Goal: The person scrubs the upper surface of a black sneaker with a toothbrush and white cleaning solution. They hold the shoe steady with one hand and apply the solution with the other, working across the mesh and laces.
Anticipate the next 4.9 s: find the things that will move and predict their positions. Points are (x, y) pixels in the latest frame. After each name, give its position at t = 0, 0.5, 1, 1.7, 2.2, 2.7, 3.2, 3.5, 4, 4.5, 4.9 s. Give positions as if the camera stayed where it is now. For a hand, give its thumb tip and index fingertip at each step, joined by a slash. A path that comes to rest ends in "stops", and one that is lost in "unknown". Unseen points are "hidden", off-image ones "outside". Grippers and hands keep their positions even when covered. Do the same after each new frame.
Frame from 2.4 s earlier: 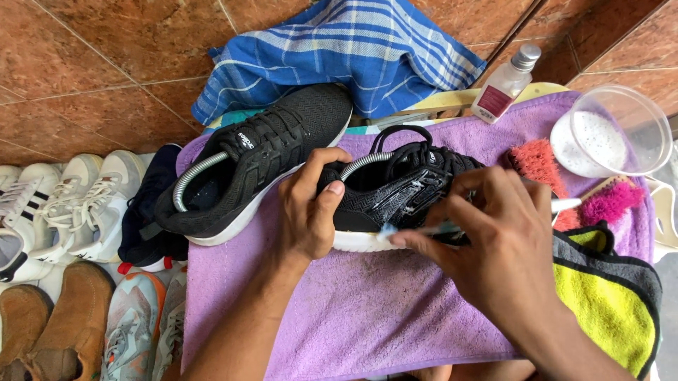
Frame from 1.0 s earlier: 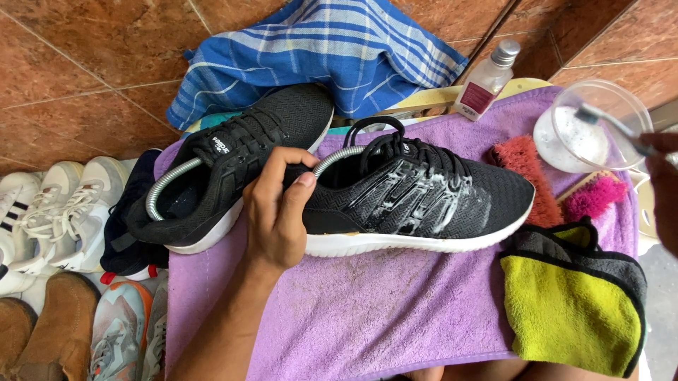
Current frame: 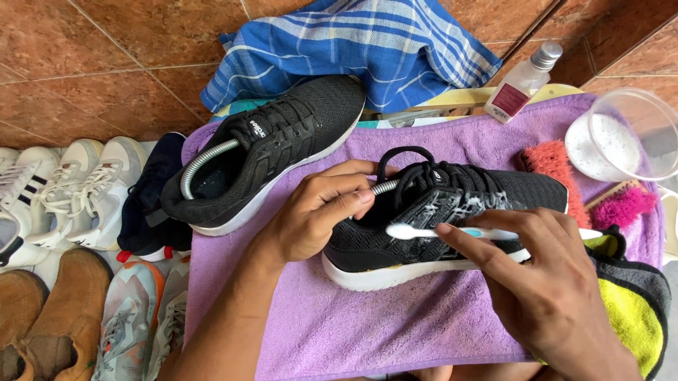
white and blue toothbrush: (482, 233) (496, 224) (482, 237) (500, 237) (519, 231) (529, 231) (534, 230) (568, 223) (591, 237) (594, 240) (582, 257)
right hand: (479, 249)/(442, 230) (482, 249)/(441, 225) (477, 247)/(435, 233) (495, 234)/(466, 222) (517, 230)/(481, 217) (525, 237)/(494, 217) (535, 239)/(500, 220) (538, 234)/(515, 214) (557, 237)/(536, 217) (570, 239)/(549, 219) (563, 263)/(540, 239)

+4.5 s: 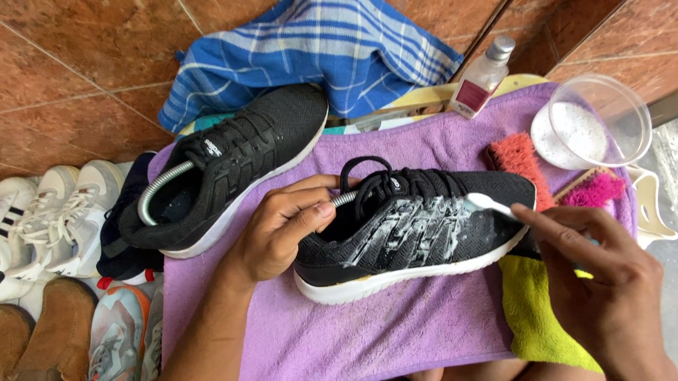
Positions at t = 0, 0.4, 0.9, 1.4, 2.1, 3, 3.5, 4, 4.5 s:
white and blue toothbrush: (561, 231) (551, 249) (549, 250) (532, 244) (521, 226) (455, 249) (461, 245) (457, 246) (499, 229)
right hand: (539, 231)/(517, 213) (535, 256)/(509, 234) (535, 262)/(505, 237) (524, 259)/(491, 238) (502, 252)/(469, 232) (452, 259)/(415, 244) (448, 254)/(414, 239) (435, 253)/(404, 236) (481, 235)/(447, 217)

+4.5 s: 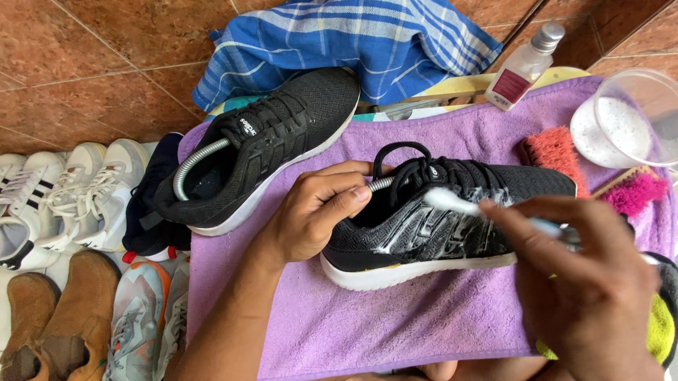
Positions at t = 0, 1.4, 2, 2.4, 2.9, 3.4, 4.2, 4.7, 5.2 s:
white and blue toothbrush: (536, 225) (545, 227) (556, 221) (531, 246) (554, 212) (597, 216) (550, 228) (572, 247) (615, 232)
right hand: (515, 230)/(482, 210) (523, 246)/(488, 230) (531, 231)/(497, 220) (522, 251)/(482, 239) (528, 217)/(500, 204) (553, 222)/(528, 205) (567, 231)/(553, 219) (544, 248)/(561, 242) (568, 241)/(609, 230)

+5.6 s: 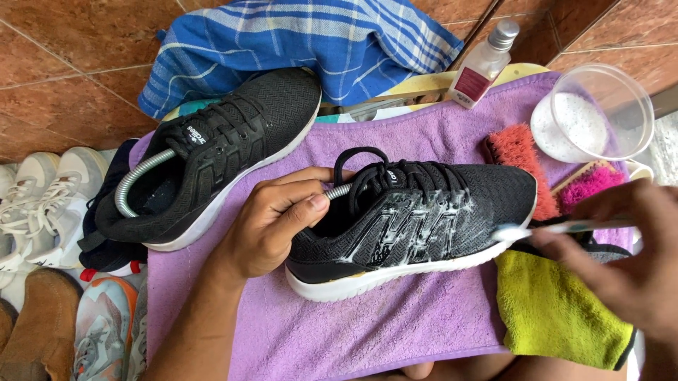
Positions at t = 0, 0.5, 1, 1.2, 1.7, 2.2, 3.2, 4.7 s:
white and blue toothbrush: (577, 226) (534, 224) (525, 219) (538, 197) (541, 223) (545, 217) (559, 247) (558, 235)
right hand: (534, 241)/(586, 221) (500, 242)/(533, 223) (490, 238)/(511, 223) (498, 212)/(525, 207) (506, 238)/(529, 229) (504, 224)/(538, 220) (525, 250)/(536, 244) (512, 248)/(536, 238)

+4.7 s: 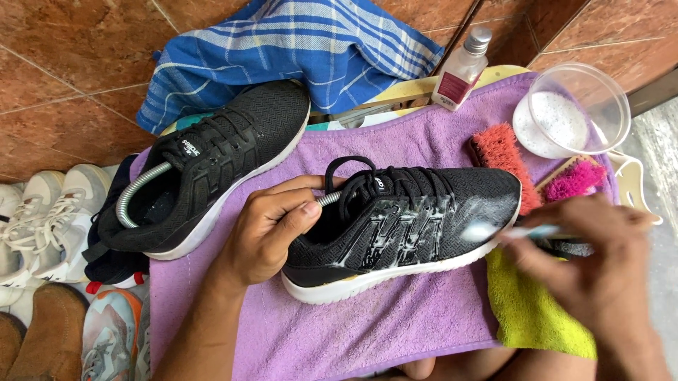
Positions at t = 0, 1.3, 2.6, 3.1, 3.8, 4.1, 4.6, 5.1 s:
black sneaker with soap foam: (403, 224) (394, 219) (388, 216) (385, 207) (388, 200) (392, 194) (395, 193) (398, 193)
white and blue toothbrush: (543, 231) (423, 225) (416, 235) (429, 221) (404, 253) (434, 241) (398, 254) (413, 245)
left hand: (315, 202)/(307, 235) (316, 203)/(306, 232) (318, 203)/(319, 230) (318, 214)/(320, 241) (319, 208)/(313, 240) (324, 204)/(325, 235) (332, 204)/(330, 234) (331, 204)/(329, 233)
right hand: (500, 245)/(523, 234) (372, 244)/(419, 225) (363, 248)/(406, 234) (366, 244)/(404, 230) (350, 271)/(385, 261) (375, 262)/(411, 252) (353, 271)/(386, 257) (362, 264)/(397, 252)

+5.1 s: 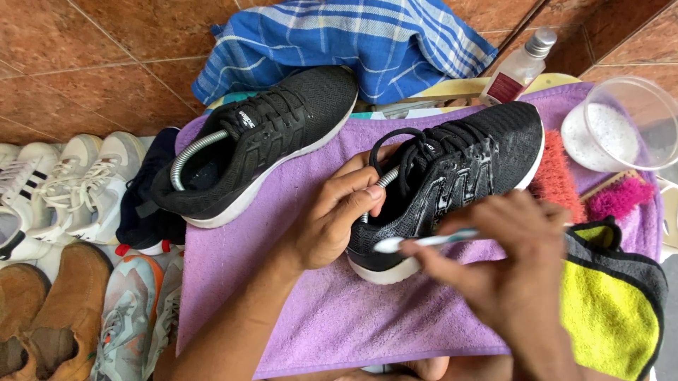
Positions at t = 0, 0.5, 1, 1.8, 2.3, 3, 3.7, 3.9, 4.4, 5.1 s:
black sneaker with soap foam: (446, 183) (445, 184) (445, 181) (442, 183) (444, 186) (438, 187) (445, 183) (449, 183) (448, 185) (425, 186)
white and blue toothbrush: (453, 237) (461, 228) (444, 236) (500, 195) (502, 186) (481, 178) (483, 214) (450, 242) (495, 224) (656, 183)
left hand: (377, 187)/(370, 217) (378, 187)/(372, 218) (377, 187)/(373, 217) (381, 190)/(375, 221) (382, 191)/(374, 222) (381, 192)/(373, 223) (382, 192)/(375, 224) (382, 192)/(375, 224) (376, 187)/(369, 220) (344, 184)/(336, 206)
right hand: (399, 251)/(435, 243) (408, 243)/(446, 235) (392, 252)/(430, 242) (436, 201)/(482, 195) (436, 202)/(480, 191) (438, 196)/(486, 172) (424, 245)/(460, 234) (407, 261)/(442, 245) (443, 227)/(478, 225) (651, 179)/(634, 165)

